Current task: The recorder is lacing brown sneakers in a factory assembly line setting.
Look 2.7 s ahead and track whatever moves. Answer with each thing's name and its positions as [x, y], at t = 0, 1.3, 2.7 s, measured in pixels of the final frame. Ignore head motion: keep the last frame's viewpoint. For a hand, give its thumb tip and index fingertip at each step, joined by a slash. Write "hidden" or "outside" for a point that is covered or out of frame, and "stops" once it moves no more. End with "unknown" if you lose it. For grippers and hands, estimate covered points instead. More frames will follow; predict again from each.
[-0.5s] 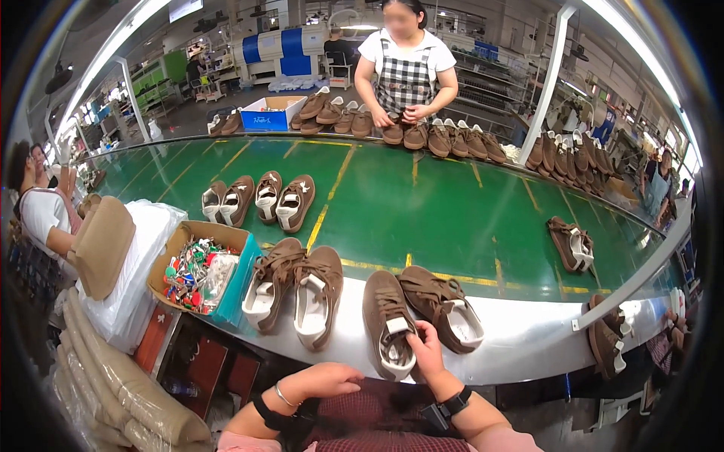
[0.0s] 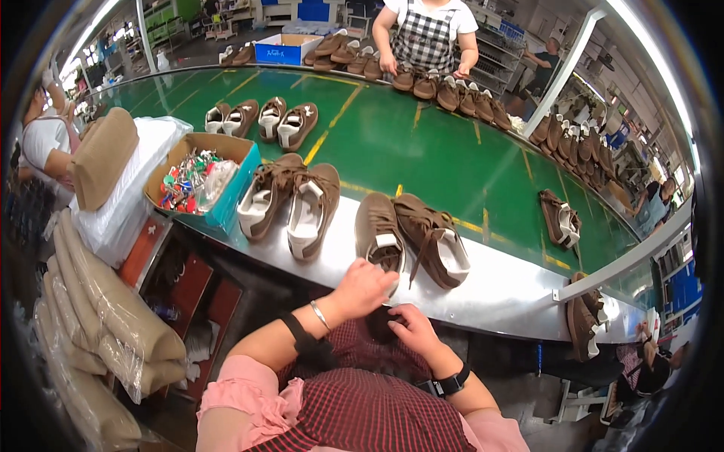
brown sneaker with white lining: [379, 240] [357, 236] [357, 236]
brown sneaker with white lining: [431, 238] [396, 315] [378, 318]
left hand: [382, 298]/[395, 276] [369, 355]/[378, 331] [336, 351]/[340, 345]
right hand: [393, 324]/[395, 310] [364, 379]/[355, 373] [429, 357]/[428, 353]

